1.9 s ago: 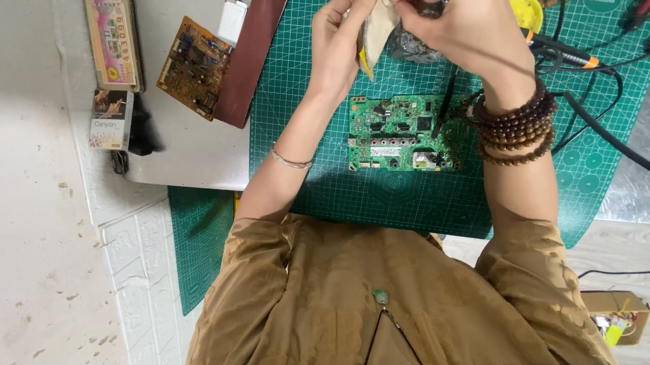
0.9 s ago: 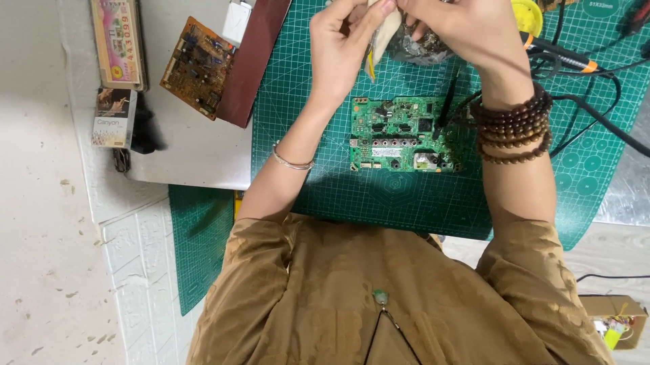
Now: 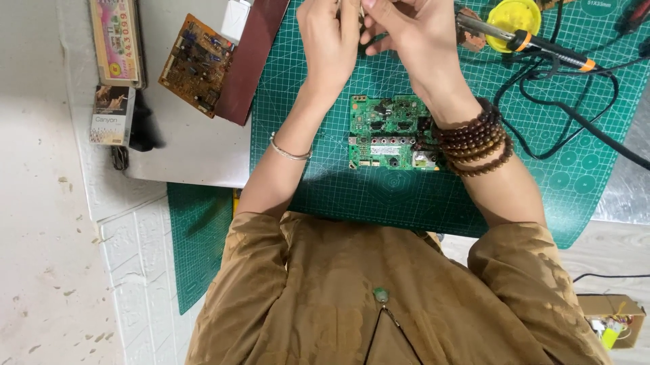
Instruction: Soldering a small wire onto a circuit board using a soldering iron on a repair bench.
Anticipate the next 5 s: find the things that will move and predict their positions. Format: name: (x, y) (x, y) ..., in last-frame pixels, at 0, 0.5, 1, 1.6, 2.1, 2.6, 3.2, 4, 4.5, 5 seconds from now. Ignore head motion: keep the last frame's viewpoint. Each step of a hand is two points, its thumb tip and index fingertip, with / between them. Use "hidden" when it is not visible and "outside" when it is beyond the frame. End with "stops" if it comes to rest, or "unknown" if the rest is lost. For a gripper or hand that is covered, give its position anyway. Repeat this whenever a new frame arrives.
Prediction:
beige cloth rag: (361, 15) hidden hidden (375, 13) outside stops
small thin wire piece: hidden hidden hidden hidden (501, 53) (519, 34) (543, 10) (543, 25) (539, 40) (538, 42)
left hand: outside/(346, 17) outside/(367, 9) outside/(370, 14) (391, 11)/outside (483, 50)/(499, 23) outside outside (537, 27)/(543, 10) (536, 46)/(543, 23) (537, 50)/(544, 21)
right hand: outside (371, 3)/(369, 7) outside outside (503, 45)/(486, 50) (552, 11)/(546, 3) (536, 11)/(540, 0) (525, 31)/(550, 27) (535, 52)/(552, 34) (533, 64)/(547, 44)

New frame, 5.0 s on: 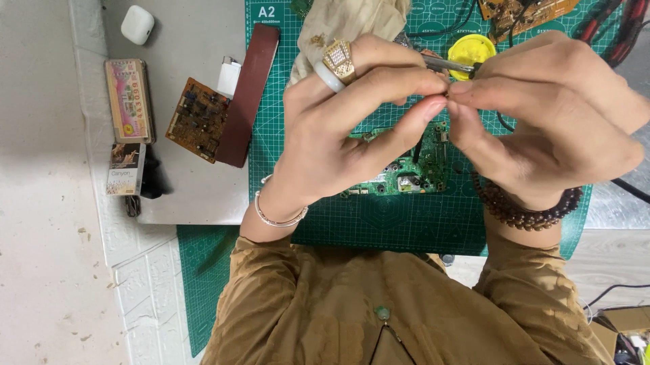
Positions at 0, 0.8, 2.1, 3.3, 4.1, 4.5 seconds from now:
small thin wire piece: (446, 94) (452, 111) (470, 97) (461, 106) (475, 103) (488, 113)
left hand: (439, 104)/(440, 83) (436, 116)/(444, 94) (449, 104)/(459, 89) (442, 112)/(452, 93) (442, 112)/(456, 95) (463, 133)/(467, 117)
right hand: (452, 108)/(459, 92) (460, 111)/(464, 98) (460, 91)/(471, 81) (463, 100)/(470, 88) (462, 96)/(477, 89) (488, 94)/(507, 93)

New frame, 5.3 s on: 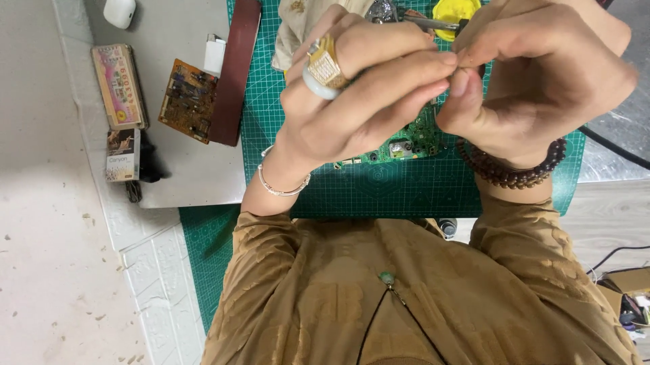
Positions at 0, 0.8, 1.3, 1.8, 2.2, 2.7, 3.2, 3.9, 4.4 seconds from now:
small thin wire piece: (456, 67) (442, 74) (446, 66) (447, 64) (448, 67) (443, 58) (443, 46) (438, 48) (454, 44)
left hand: (436, 85)/(437, 59) (423, 86)/(428, 67) (428, 86)/(434, 56) (429, 74)/(433, 50) (420, 78)/(433, 57) (409, 79)/(427, 55) (423, 67)/(421, 34) (410, 62)/(417, 49) (420, 62)/(419, 38)
right hand: (442, 67)/(460, 51) (441, 70)/(454, 65) (435, 60)/(447, 57) (450, 70)/(445, 48) (441, 56)/(448, 50) (439, 56)/(453, 55) (439, 36)/(446, 46) (434, 42)/(448, 44) (456, 36)/(467, 36)

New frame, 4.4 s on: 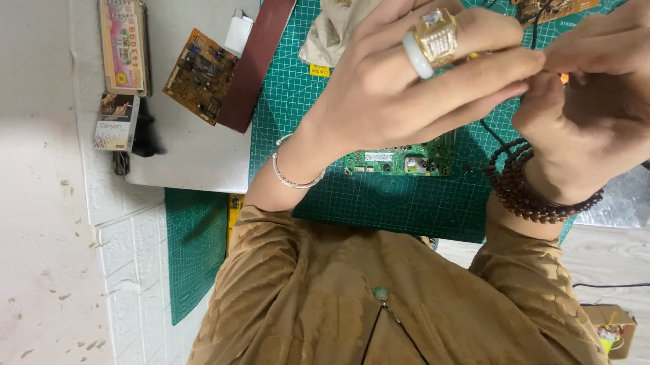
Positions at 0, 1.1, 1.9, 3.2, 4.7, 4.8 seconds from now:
small thin wire piece: (543, 69) (532, 78) (523, 72) (537, 69) stops
left hand: (516, 82)/(528, 57) (517, 83)/(508, 66) (523, 88)/(504, 64) (510, 75)/(510, 62) (497, 75)/(506, 55) (498, 80)/(501, 63)
right hand: (534, 61)/(544, 63) (547, 60)/(558, 66) (515, 78)/(531, 65) (560, 57)/(554, 60) (562, 53)/(567, 55) (560, 58)/(566, 55)

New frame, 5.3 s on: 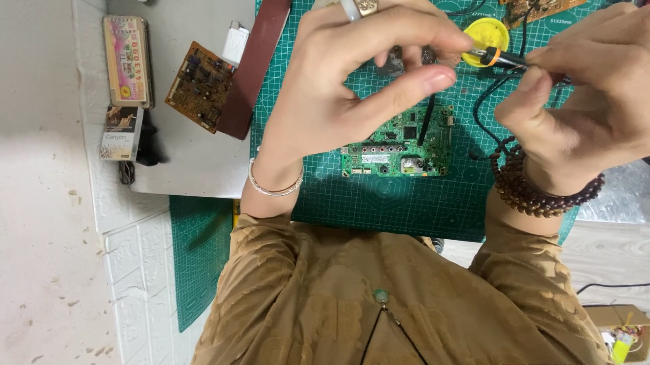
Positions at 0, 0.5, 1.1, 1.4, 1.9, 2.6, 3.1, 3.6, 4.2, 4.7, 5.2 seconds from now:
small thin wire piece: (510, 63) (507, 69) (507, 62) (470, 52) (478, 50) (477, 61) (433, 39) (463, 47) (482, 58) (493, 65) (482, 67)
left hand: (450, 70)/(462, 49) (466, 89)/(466, 71) (450, 68)/(468, 57) (447, 56)/(464, 45) (459, 58)/(476, 38) (470, 58)/(469, 49) (424, 44)/(430, 53) (449, 49)/(451, 50) (467, 62)/(468, 55) (449, 61)/(465, 53) (473, 69)/(466, 61)
right hand: (531, 58)/(541, 57) (530, 57)/(538, 55) (533, 59)/(539, 55) (526, 52)/(539, 20) (485, 40)/(496, 29) (475, 52)/(486, 48) (544, 29)/(556, 37) (497, 83)/(510, 23) (485, 60)/(494, 59) (501, 55)/(517, 60) (489, 62)/(504, 65)

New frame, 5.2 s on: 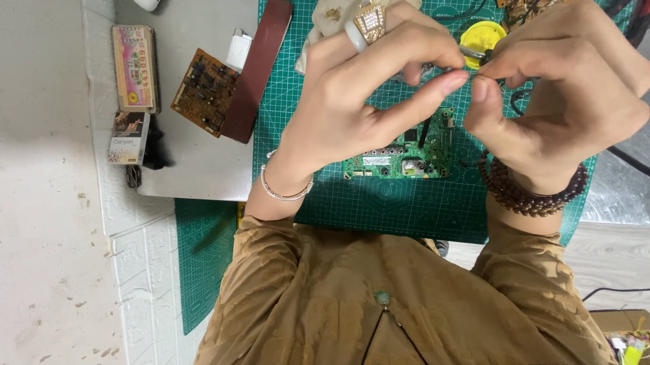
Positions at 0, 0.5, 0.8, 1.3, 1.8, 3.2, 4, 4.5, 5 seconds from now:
small thin wire piece: (471, 71) (479, 70) (480, 71) (478, 71) (487, 68) (466, 47) (476, 60) hidden hidden
left hand: (460, 73)/(453, 66) (440, 71)/(459, 56) (448, 80)/(456, 50) (450, 70)/(446, 61) (431, 67)/(455, 39) (450, 56)/(462, 32) (457, 63)/(453, 66) (417, 45)/(426, 52) (442, 47)/(442, 35)
right hand: (479, 66)/(494, 69) (487, 62)/(499, 66) (488, 63)/(500, 66) (485, 68)/(496, 69) (492, 63)/(507, 64) (455, 62)/(474, 15) (486, 52)/(504, 51) (580, 22)/(585, 40) unknown

